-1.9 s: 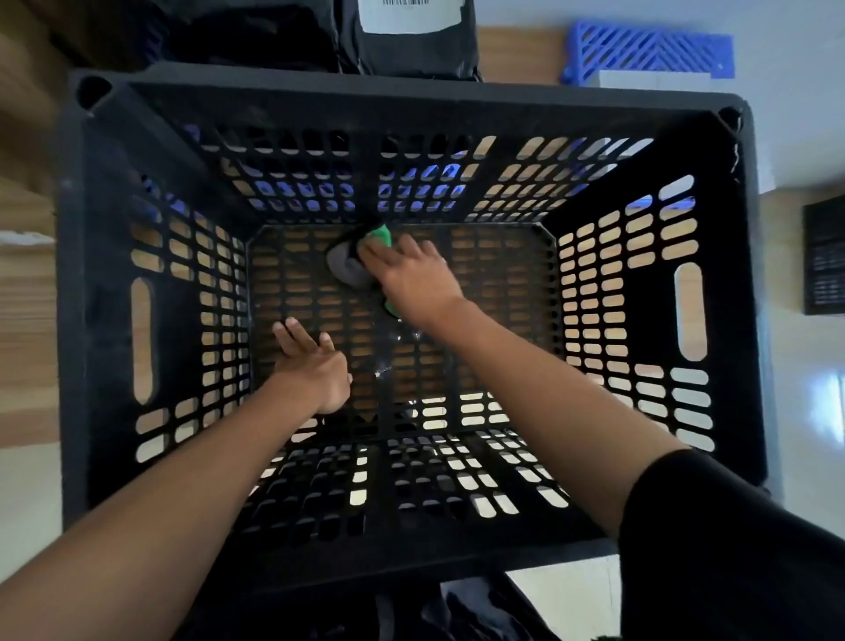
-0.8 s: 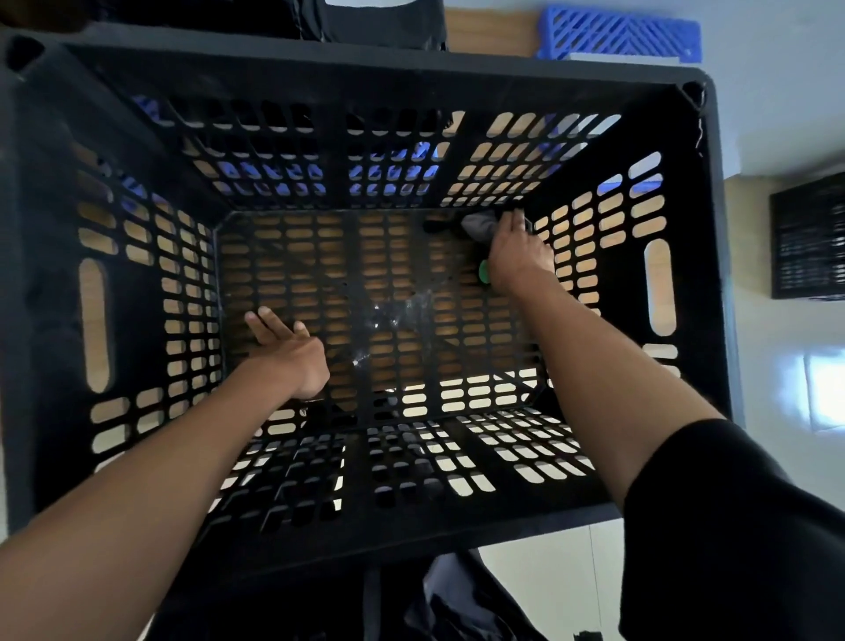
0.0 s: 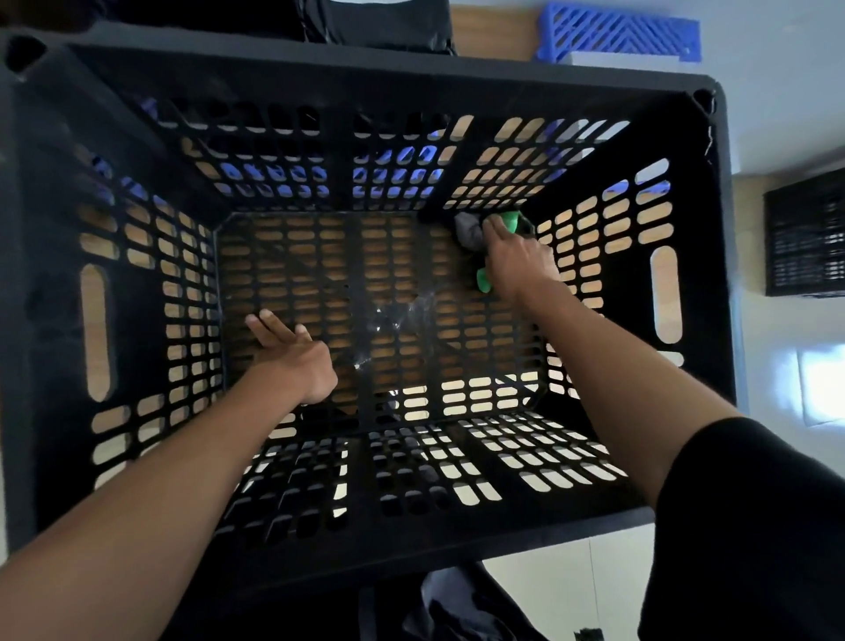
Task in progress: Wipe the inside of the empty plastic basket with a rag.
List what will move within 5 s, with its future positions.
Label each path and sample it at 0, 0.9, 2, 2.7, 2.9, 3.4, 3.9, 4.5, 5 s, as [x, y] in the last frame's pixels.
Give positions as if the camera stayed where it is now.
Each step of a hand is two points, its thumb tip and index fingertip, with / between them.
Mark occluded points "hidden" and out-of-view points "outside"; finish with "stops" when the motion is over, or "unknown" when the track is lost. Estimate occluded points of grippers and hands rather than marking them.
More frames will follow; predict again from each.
green and gray rag: [483, 241] [495, 249] [508, 255] [382, 301] [340, 343] [351, 320] [333, 298] [370, 415] [332, 259]
left hand: [307, 364]/[291, 316] [304, 366]/[290, 319] [310, 367]/[293, 319] [306, 370]/[295, 318] [289, 374]/[285, 338] [275, 368]/[293, 319] [275, 371]/[296, 321] [282, 372]/[292, 314] [279, 373]/[294, 314]
right hand: [498, 257]/[491, 221] [503, 260]/[506, 215] [530, 271]/[530, 235] [405, 328]/[384, 301] [374, 368]/[341, 350] [402, 329]/[367, 313] [371, 317]/[343, 301] [412, 410]/[379, 425] [374, 255]/[340, 227]

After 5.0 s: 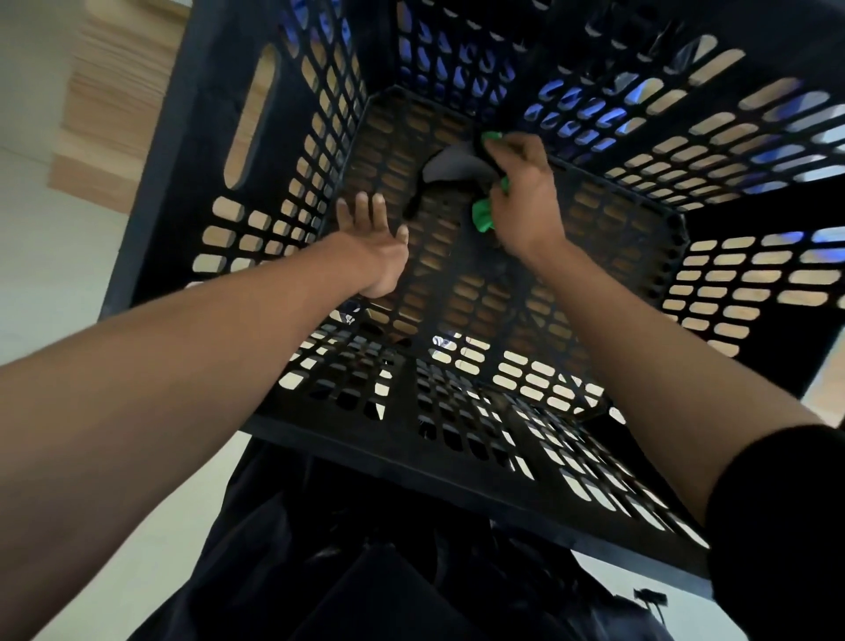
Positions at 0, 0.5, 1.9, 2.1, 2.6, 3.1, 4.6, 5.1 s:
green and gray rag: [469, 174] [449, 243] [487, 352] [505, 314] [540, 254] [546, 258] [605, 381] [658, 291]
left hand: [366, 263]/[403, 215] [375, 267]/[402, 226] [383, 270]/[403, 219] [394, 262]/[401, 219] [511, 234]/[531, 205] [527, 290]/[573, 250] [567, 362]/[612, 384] [625, 302]/[663, 292]
right hand: [510, 191]/[491, 146] [479, 279]/[448, 249] [525, 352]/[488, 341] [540, 314]/[515, 289] [587, 273]/[590, 250] [748, 291]/[750, 250] outside outside

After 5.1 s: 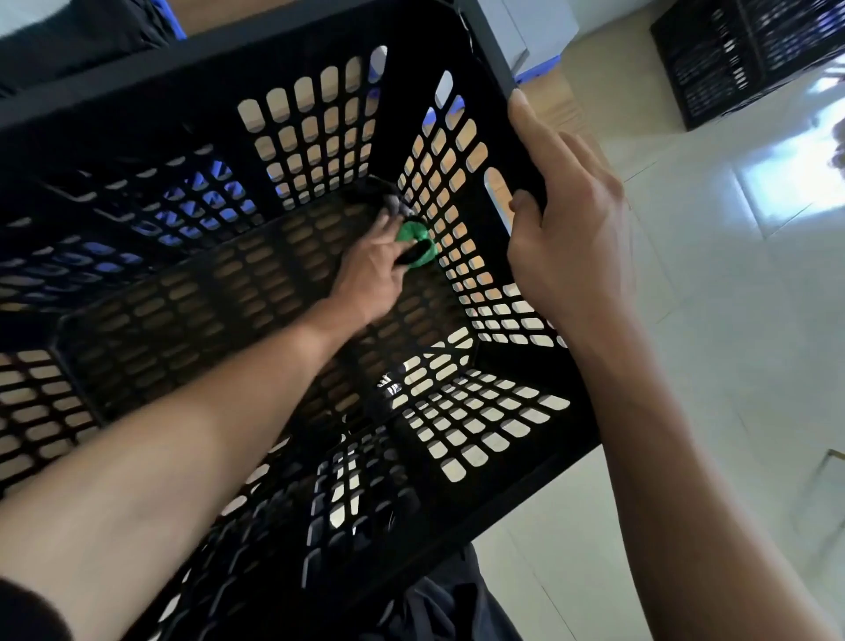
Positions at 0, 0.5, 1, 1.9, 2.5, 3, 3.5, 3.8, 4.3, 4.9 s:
green and gray rag: [411, 238] [456, 351] [459, 325] [355, 435] [463, 406] [500, 408] [518, 396] [530, 409] [449, 393] [515, 401]
left hand: [403, 265]/[416, 233] [446, 377]/[470, 342] [444, 350]/[466, 323] [351, 437]/[364, 438] [469, 373]/[484, 387] [497, 409]/[476, 431] [521, 391]/[512, 414] [542, 409]/[508, 434] [456, 384]/[439, 407] [528, 400]/[499, 424]
right hand: [537, 208]/[528, 93] [537, 209]/[524, 93] [539, 204]/[528, 94] [535, 201]/[522, 91] [569, 325]/[576, 245] [608, 376]/[607, 279] [603, 381]/[599, 283] stops

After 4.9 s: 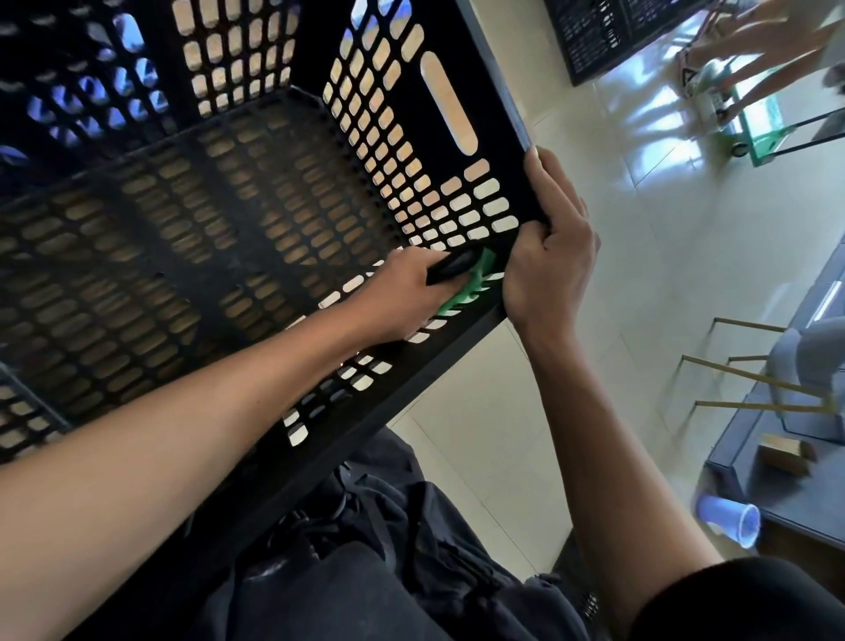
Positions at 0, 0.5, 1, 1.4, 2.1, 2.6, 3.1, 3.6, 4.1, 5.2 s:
green and gray rag: [465, 276] [390, 293] [462, 270] [433, 296] [422, 309] [312, 366] [262, 306] [177, 289] [298, 261] [293, 358]
left hand: [475, 274]/[452, 297] [396, 284]/[392, 295] [485, 262]/[493, 264] [427, 298]/[427, 314] [445, 298]/[429, 323] [334, 363]/[313, 369] [274, 276]/[282, 226] [85, 232]/[154, 214] [140, 324]/[128, 274] [114, 488]/[110, 416]
right hand: [537, 240]/[530, 157] [538, 239]/[532, 159] [534, 237]/[530, 156] [537, 236]/[531, 153] [538, 227]/[529, 153] [538, 227]/[514, 158] [388, 234]/[353, 160] [193, 320]/[102, 236] [300, 267]/[240, 272] [304, 351]/[310, 357]

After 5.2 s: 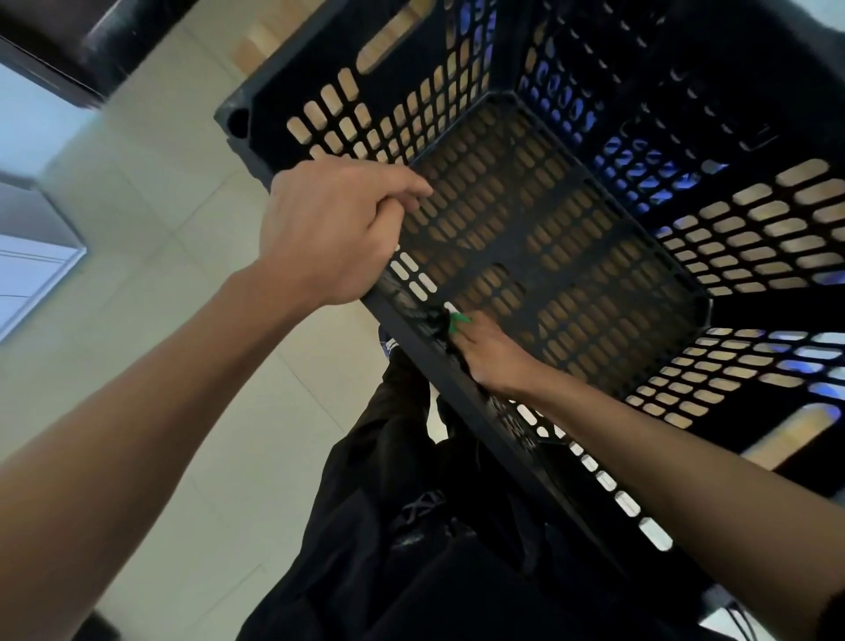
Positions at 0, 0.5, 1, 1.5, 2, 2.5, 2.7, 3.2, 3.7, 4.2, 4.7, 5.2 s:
green and gray rag: [452, 324] [442, 314] [393, 272] [387, 233] [320, 150] [391, 249] [393, 248] [432, 210] [524, 181] [482, 122] [496, 125] [501, 131]
left hand: [387, 181]/[432, 179] [376, 178]/[424, 175] [356, 162]/[374, 107] [354, 166]/[386, 199] [360, 181]/[368, 234] [356, 181]/[357, 237] [359, 183]/[360, 228] [421, 210]/[402, 234] [452, 229]/[443, 219] [418, 222]/[458, 194] [420, 229]/[456, 196] [422, 230]/[455, 196]
right hand: [460, 332]/[451, 340] [449, 319]/[439, 329] [380, 245]/[356, 213] [382, 247]/[366, 252] [335, 191]/[315, 184] [387, 261]/[377, 261] [382, 256]/[376, 248] [437, 188]/[419, 201] [541, 148]/[528, 150] [478, 127]/[490, 98] [492, 139]/[506, 107] [510, 122]/[516, 114]

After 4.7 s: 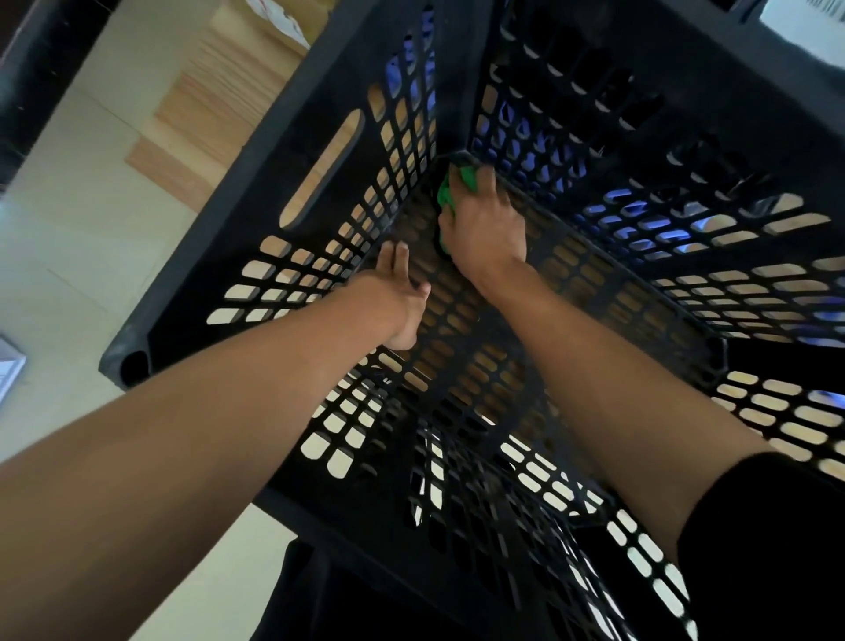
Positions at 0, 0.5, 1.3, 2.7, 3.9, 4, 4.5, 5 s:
green and gray rag: [453, 193] [460, 197] [439, 208] [462, 185] [558, 298] [580, 316] [605, 362] [559, 303]
left hand: [394, 327]/[425, 276] [396, 329]/[424, 277] [406, 336]/[424, 278] [412, 343]/[422, 278] [419, 342]/[426, 275] [420, 339]/[427, 276] [479, 337]/[478, 293] [539, 285]/[520, 224]
right hand: [452, 210]/[460, 169] [469, 188]/[473, 175] [447, 181]/[451, 175] [479, 190]/[449, 150] [581, 269]/[573, 225] [603, 289]/[600, 248] [618, 322]/[618, 307] [568, 250]/[619, 174]

